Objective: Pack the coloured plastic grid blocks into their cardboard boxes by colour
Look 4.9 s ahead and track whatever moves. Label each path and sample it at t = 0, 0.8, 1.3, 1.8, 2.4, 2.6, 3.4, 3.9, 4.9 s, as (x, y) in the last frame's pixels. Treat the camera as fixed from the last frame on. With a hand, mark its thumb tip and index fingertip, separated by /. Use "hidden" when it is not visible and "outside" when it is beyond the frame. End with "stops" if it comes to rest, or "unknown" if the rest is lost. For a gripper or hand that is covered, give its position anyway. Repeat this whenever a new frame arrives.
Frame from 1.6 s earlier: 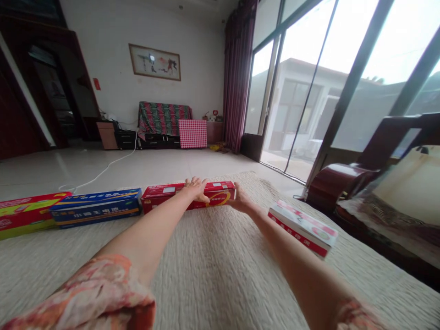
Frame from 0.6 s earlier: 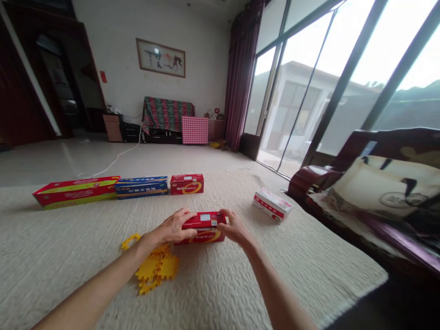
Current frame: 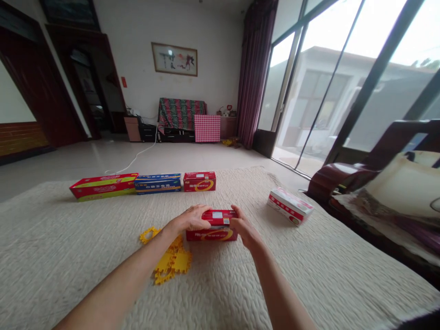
red cardboard box: (212, 226) (212, 227) (214, 229) (212, 228) (212, 229) (213, 229) (212, 229) (178, 201) (157, 198)
bunch of green plastic grid blocks: hidden hidden (213, 225) (213, 225) (213, 225) (213, 225) (209, 224) (160, 206) (145, 224)
left hand: (206, 226)/(214, 212) (208, 220)/(212, 210) (209, 227)/(211, 208) (193, 198)/(189, 189) (194, 211)/(195, 208) (186, 210)/(191, 207) (189, 219)/(197, 205) (151, 205)/(160, 187) (131, 201)/(137, 187)
right hand: (232, 223)/(231, 206) (230, 220)/(229, 207) (231, 214)/(230, 210) (238, 207)/(239, 205) (236, 219)/(233, 221) (244, 218)/(239, 213) (235, 223)/(233, 211) (202, 208)/(204, 188) (180, 201)/(177, 190)

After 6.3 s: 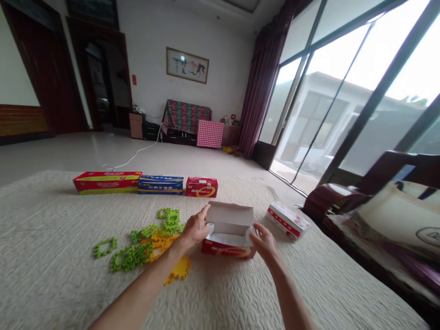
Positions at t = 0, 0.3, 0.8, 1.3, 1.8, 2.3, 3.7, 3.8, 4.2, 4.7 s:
red cardboard box: (228, 237) (231, 239) (231, 239) (230, 241) (230, 240) (229, 241) (232, 222) (235, 211) (238, 194) (238, 188)
left hand: (205, 227)/(208, 205) (204, 220)/(201, 212) (209, 224)/(206, 211) (209, 228)/(210, 217) (205, 225)/(208, 221) (209, 230)/(209, 223) (220, 222)/(228, 216) (224, 213)/(231, 208) (231, 195)/(236, 191) (209, 192)/(213, 175)
right hand: (252, 233)/(249, 225) (259, 225)/(259, 222) (255, 232)/(256, 224) (249, 235)/(251, 222) (250, 237)/(247, 232) (250, 238)/(247, 233) (248, 226)/(234, 214) (249, 214)/(237, 204) (247, 198)/(244, 190) (238, 195)/(236, 185)

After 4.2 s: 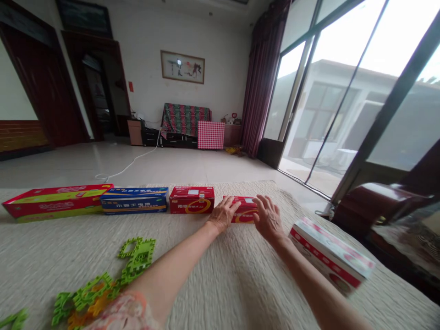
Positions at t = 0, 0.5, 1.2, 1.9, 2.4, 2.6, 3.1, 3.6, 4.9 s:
red cardboard box: (243, 209) (243, 199) (243, 202) stops
red cardboard box: (192, 200) (196, 200) (211, 262) outside outside outside outside outside outside
left hand: (232, 211)/(239, 203) (201, 208)/(206, 182) (202, 280)/(216, 230) outside/(193, 287) outside/(198, 290) outside/(196, 296) outside/(193, 290) outside/(179, 270) (167, 298)/(178, 262)
right hand: (257, 214)/(251, 202) (243, 208)/(240, 194) (236, 253)/(234, 229) outside/(243, 288) outside/(237, 286) outside/(240, 289) outside/(240, 300) outside/(246, 303) unknown

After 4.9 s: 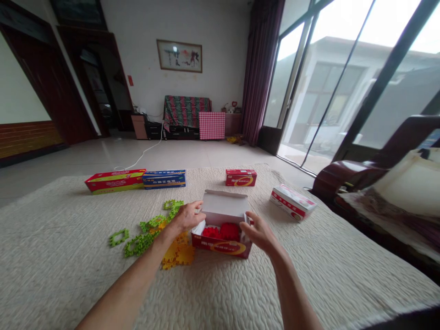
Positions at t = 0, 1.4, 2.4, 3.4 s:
red cardboard box: (222, 234) (206, 207) (153, 188) (154, 175)
bunch of red plastic grid blocks: (221, 233) (202, 216) (152, 200) (133, 234)
left hand: (201, 215)/(203, 203) (178, 210)/(189, 190) (127, 196)/(133, 181) (129, 184)/(134, 170)

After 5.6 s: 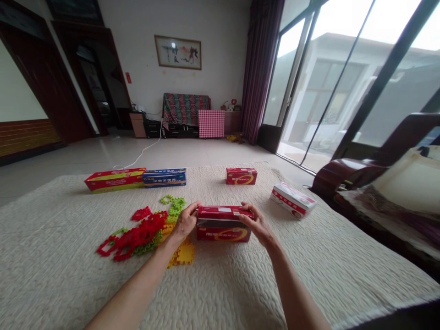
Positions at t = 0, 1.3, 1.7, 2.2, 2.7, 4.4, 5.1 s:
red cardboard box: (223, 225) (225, 221) (215, 188) (207, 174) stops
blue cardboard box: (164, 177) (164, 177) (164, 177) (164, 177) (160, 172) (217, 217) (222, 216)
right hand: (241, 215)/(242, 212) (244, 231)/(244, 219) (227, 198)/(229, 197) (214, 189)/(216, 182) (194, 188)/(190, 182) (250, 219)/(251, 205) (247, 214)/(251, 202)

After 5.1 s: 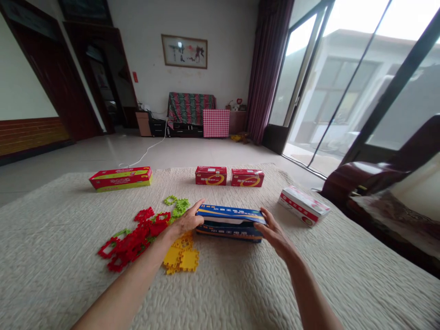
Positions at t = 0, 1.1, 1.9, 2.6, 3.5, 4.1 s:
blue cardboard box: (230, 224) (232, 228) (231, 228) (205, 200) (156, 187) (151, 176)
bunch of blue plastic grid blocks: hidden (231, 229) (231, 229) (202, 209) (153, 202) (150, 215)
left hand: (201, 220)/(205, 201) (204, 206)/(205, 202) (195, 210)/(199, 207) (167, 200)/(175, 185) (118, 195)/(121, 181) (113, 185)/(116, 174)
right hand: (255, 220)/(259, 207) (252, 220)/(256, 216) (266, 222)/(265, 220) (233, 213)/(233, 195) (179, 192)/(182, 184) (179, 183)/(180, 179)

